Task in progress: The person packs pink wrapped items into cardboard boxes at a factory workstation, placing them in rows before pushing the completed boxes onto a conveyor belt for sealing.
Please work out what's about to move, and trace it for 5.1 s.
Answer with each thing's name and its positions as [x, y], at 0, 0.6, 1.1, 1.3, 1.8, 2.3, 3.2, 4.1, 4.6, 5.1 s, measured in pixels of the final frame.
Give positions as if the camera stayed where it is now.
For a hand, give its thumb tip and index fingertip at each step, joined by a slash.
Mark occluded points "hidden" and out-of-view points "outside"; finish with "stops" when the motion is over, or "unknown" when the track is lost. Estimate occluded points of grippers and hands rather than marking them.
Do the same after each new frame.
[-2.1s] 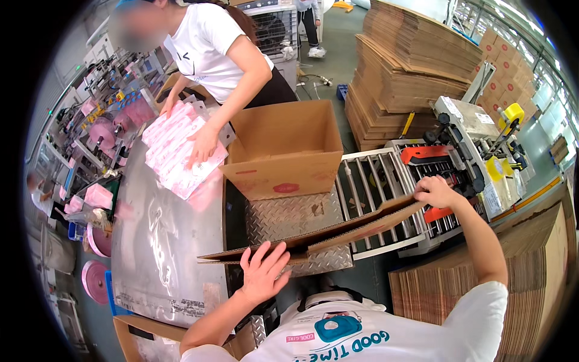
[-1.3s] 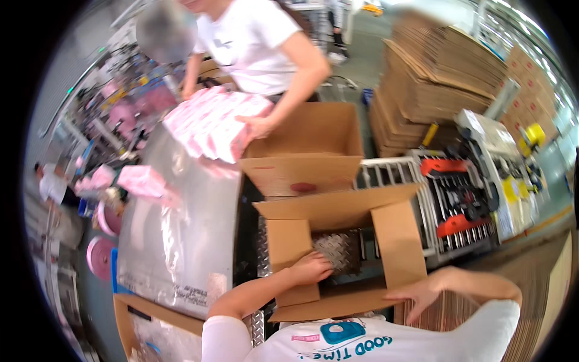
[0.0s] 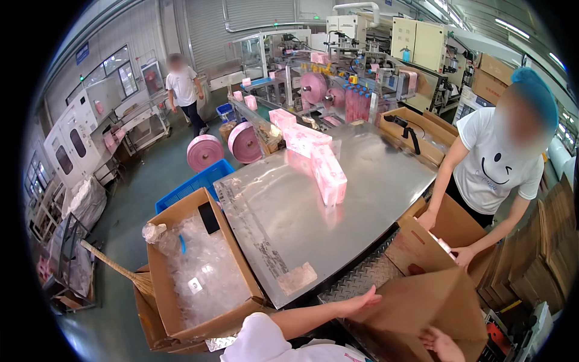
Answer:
brown cardboard box: [425, 317] [408, 320] [405, 324] [402, 330] [383, 307] [362, 286] stops
smartphone: [209, 218] [209, 218] [209, 218] [209, 218] [209, 218] [209, 218] [196, 222] [146, 262] [149, 261] [208, 229]
left hand: [380, 292]/[380, 294] [358, 294]/[355, 292] [339, 289]/[332, 291] [334, 290]/[330, 293] [303, 291]/[309, 301] [215, 274]/[228, 273] [195, 224]/[196, 227] [153, 268]/[161, 266] [155, 264]/[162, 263] [201, 227]/[203, 232]
right hand: [444, 332]/[440, 326] [448, 361]/[448, 361] outside outside [420, 352]/[420, 349] [397, 294]/[397, 286] [201, 221]/[205, 215] [204, 238]/[214, 228] [201, 293]/[203, 277] [211, 310]/[203, 298]

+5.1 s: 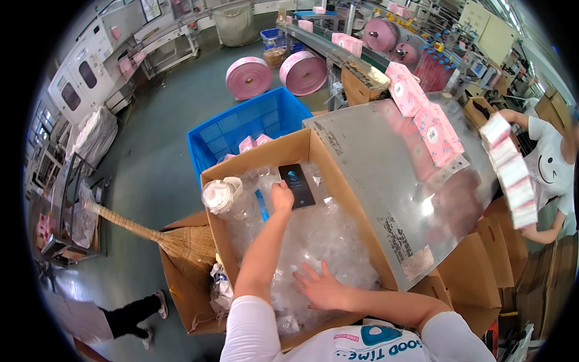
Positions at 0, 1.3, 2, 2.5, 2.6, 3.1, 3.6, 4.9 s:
smartphone: [297, 186] [311, 184] [311, 184] hidden hidden hidden hidden hidden
small clear plastic packets: hidden [337, 245] [406, 243] [472, 261] [473, 270] hidden hidden hidden
left hand: [283, 180]/[282, 186] [293, 247]/[295, 252] [309, 244]/[298, 235] [455, 249]/[454, 251] [452, 249]/[449, 251] [269, 246]/[261, 233] [437, 153]/[439, 139] [416, 149]/[412, 128]
right hand: [312, 303]/[297, 286] [338, 264]/[331, 256] [419, 241]/[415, 228] [476, 259]/[476, 252] [476, 268]/[477, 262] [425, 315]/[435, 312] [450, 302]/[453, 300] [458, 153]/[464, 138]

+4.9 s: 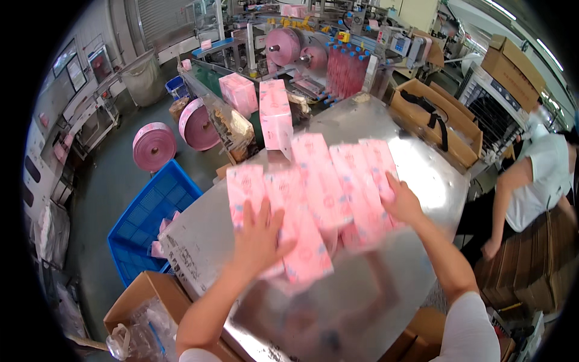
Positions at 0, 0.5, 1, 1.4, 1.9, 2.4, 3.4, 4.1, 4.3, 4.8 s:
row of pink tissue packs: [315, 199] [313, 282] [322, 280] [443, 325] [422, 355] [395, 356] [406, 345] stops
row of pink tissue packs: [276, 113] [276, 113] [276, 113] [276, 113] [276, 113] [276, 113] [352, 198] [268, 265] [251, 266] [261, 269]
left hand: [292, 246]/[280, 212] [281, 361]/[275, 326] [235, 281]/[246, 280] [366, 361]/[369, 336] outside/[404, 346] [409, 346]/[408, 333] [336, 215]/[330, 194] [257, 305]/[242, 279] [244, 302]/[226, 267] [199, 281]/[185, 260]
right hand: [382, 203]/[389, 173] [387, 322]/[384, 297] [402, 254]/[388, 262] [499, 361]/[499, 342] outside [415, 347]/[424, 338] [381, 216]/[379, 210] [310, 243]/[310, 232] [311, 175]/[323, 140] [321, 193]/[327, 172]

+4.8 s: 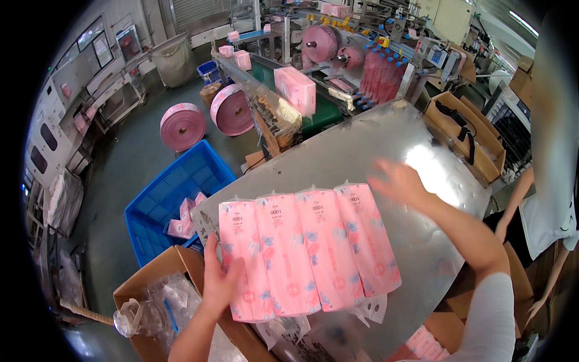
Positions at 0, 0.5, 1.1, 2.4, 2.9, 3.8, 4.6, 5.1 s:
brown cardboard box: [434, 337] [434, 337] [434, 337] [434, 337] outside outside outside outside
row of pink tissue packs: [306, 252] [308, 253] [399, 279] [424, 361] outside outside hidden hidden
left hand: [239, 259]/[222, 236] [242, 261]/[243, 260] [298, 253]/[301, 251] [418, 355]/[437, 333] outside [454, 359]/[452, 351] [451, 356]/[450, 346] [476, 360]/[477, 349]
right hand: [371, 184]/[376, 165] [365, 157]/[379, 132] [471, 280]/[459, 276] outside/[454, 355] outside outside outside outside

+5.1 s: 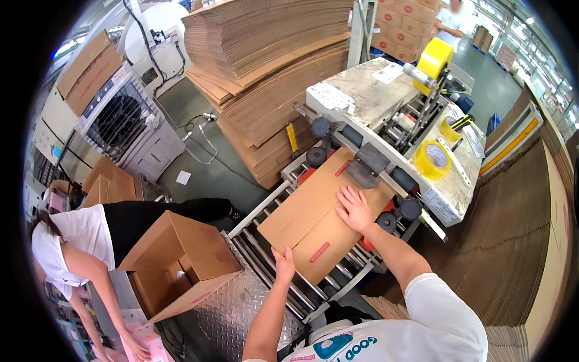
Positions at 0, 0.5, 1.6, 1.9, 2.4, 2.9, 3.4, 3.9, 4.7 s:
brown cardboard box: [324, 215] [353, 213] [353, 213] [353, 213] [353, 213] [353, 213] hidden hidden hidden
brown cardboard box: hidden hidden outside outside outside outside outside [227, 348] [253, 346]
left hand: [288, 249]/[274, 243] [268, 315]/[265, 319] outside outside outside outside outside/[196, 343] outside/[190, 355] outside
right hand: [337, 212]/[340, 194] [514, 315]/[522, 311] unknown

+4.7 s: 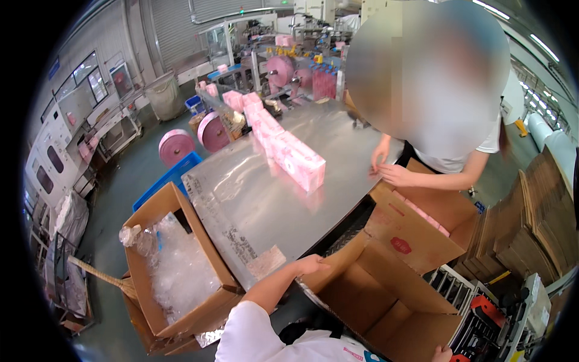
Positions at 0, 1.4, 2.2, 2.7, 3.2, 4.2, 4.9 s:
brown cardboard box: [380, 303] [368, 286] stops
small clear plastic packets: hidden hidden hidden hidden [186, 263] [273, 238] hidden
left hand: [332, 269]/[329, 269] [199, 218]/[180, 215] [199, 218]/[182, 217] [187, 250]/[179, 243] [190, 262]/[185, 261] [278, 251]/[282, 255] [270, 152]/[265, 149]
right hand: [441, 347]/[444, 350] [426, 314]/[440, 310] [389, 311]/[401, 306] [368, 296]/[376, 290] [348, 296]/[355, 290] [278, 240]/[278, 236] [373, 308]/[377, 306]

